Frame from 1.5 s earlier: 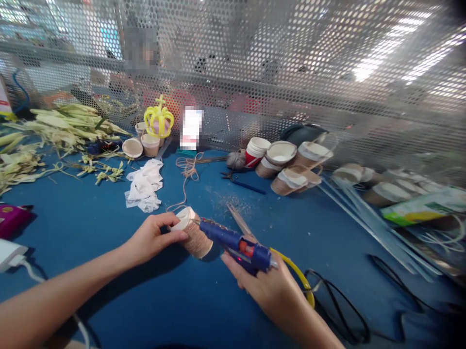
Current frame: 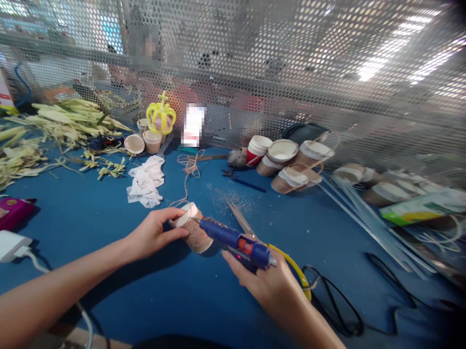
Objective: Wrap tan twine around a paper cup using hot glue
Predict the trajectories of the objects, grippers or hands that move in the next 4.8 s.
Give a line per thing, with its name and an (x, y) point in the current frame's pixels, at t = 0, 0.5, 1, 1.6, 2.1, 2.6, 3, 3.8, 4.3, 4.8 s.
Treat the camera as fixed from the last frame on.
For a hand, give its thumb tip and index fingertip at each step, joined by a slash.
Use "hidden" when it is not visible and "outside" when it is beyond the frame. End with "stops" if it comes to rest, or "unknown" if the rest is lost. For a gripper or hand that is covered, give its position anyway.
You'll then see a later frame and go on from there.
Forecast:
blue hot glue gun: (240, 244) (241, 240) (238, 246) (241, 243) (241, 240) (237, 247) (234, 247) (234, 247) (239, 238) (246, 216)
right hand: (227, 251)/(226, 255) (227, 249)/(227, 246) (225, 252)/(226, 253) (225, 252)/(226, 251) (227, 249)/(239, 265) (224, 254)/(225, 253) (222, 257)/(223, 257) (220, 257)/(222, 256) (226, 248)/(233, 260) (236, 226)/(239, 230)

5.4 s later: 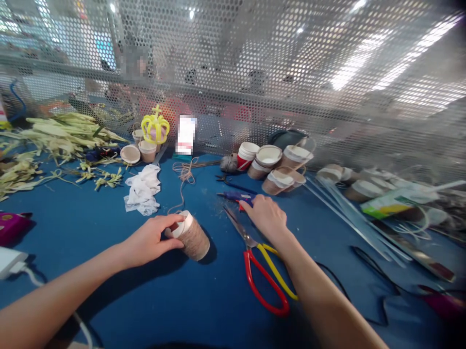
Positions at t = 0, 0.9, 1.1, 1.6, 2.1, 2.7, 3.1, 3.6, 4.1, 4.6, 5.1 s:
twine-wrapped paper cup: (192, 238) (190, 243) (190, 247) (191, 254) (191, 259) (191, 259) (191, 262) (190, 253) (195, 242) (196, 235) (192, 238)
left hand: (180, 241)/(186, 220) (182, 241)/(188, 233) (181, 243)/(186, 236) (181, 249)/(185, 242) (177, 255)/(181, 250) (177, 253)/(180, 247) (172, 252)/(178, 248) (173, 242)/(176, 235) (174, 213)/(179, 203) (177, 193)/(178, 204) (189, 232)/(193, 213)
right hand: (240, 198)/(246, 207) (192, 212)/(198, 218) (196, 215)/(203, 222) (198, 218)/(204, 225) (198, 221)/(207, 229) (201, 219)/(210, 230) (201, 223)/(207, 230) (201, 222)/(213, 226) (200, 222)/(210, 228) (203, 216)/(212, 221) (201, 218)/(209, 223)

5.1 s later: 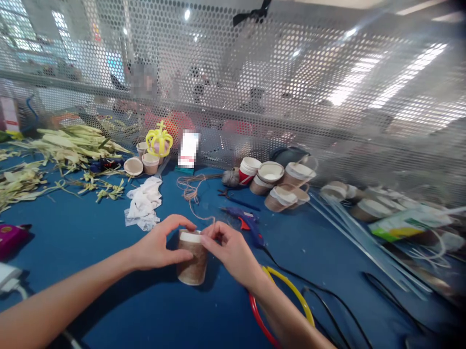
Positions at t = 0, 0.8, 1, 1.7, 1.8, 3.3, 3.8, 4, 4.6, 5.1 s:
twine-wrapped paper cup: (192, 259) (189, 263) (189, 266) (200, 305) (199, 300) (195, 249) stops
blue hot glue gun: (247, 219) (247, 219) (247, 219) hidden hidden (246, 227) (244, 258) (239, 263) stops
loose length of tan twine: (190, 192) (190, 193) (190, 193) (195, 181) (194, 174) (186, 188) stops
left hand: (189, 252)/(193, 230) (190, 252)/(188, 251) (190, 251)/(186, 259) (201, 293)/(191, 299) (201, 290)/(192, 296) (187, 243)/(179, 251) stops
right hand: (201, 237)/(210, 243) (198, 241)/(208, 249) (196, 245)/(204, 252) (189, 168)/(189, 167) (186, 164)/(187, 163) (242, 250)/(236, 243) (226, 265)/(227, 269) (225, 273)/(225, 275) unknown

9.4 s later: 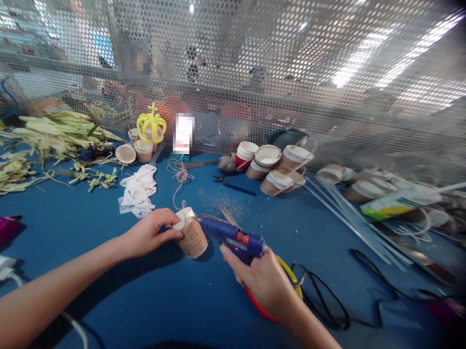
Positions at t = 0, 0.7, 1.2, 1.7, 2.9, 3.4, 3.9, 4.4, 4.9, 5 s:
blue hot glue gun: (234, 238) (226, 249) (236, 231) (235, 233) (234, 241) (228, 250) (232, 244) (236, 237) (236, 227) (239, 219)
right hand: (221, 247)/(223, 254) (218, 255)/(216, 259) (222, 239)/(230, 259) (223, 242)/(234, 266) (222, 252)/(233, 271) (214, 260)/(218, 263) unknown

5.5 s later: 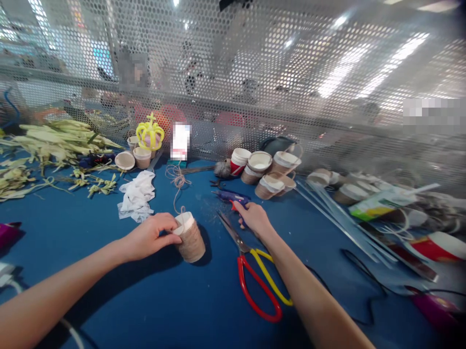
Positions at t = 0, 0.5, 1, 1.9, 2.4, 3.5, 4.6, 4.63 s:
twine-wrapped paper cup: (189, 238) (190, 242) (191, 245) (192, 255) (192, 256) (186, 247) stops
left hand: (182, 236)/(173, 243) (182, 237)/(177, 240) (180, 235)/(177, 240) (180, 242)/(177, 249) (177, 242)/(172, 251) (184, 243)/(183, 241) (182, 238)/(179, 238) (181, 238)/(179, 238)
right hand: (233, 204)/(234, 204) (179, 214)/(179, 222) (201, 213)/(205, 220) (201, 217)/(202, 224) (202, 220)/(209, 226) (191, 226)/(199, 231) stops

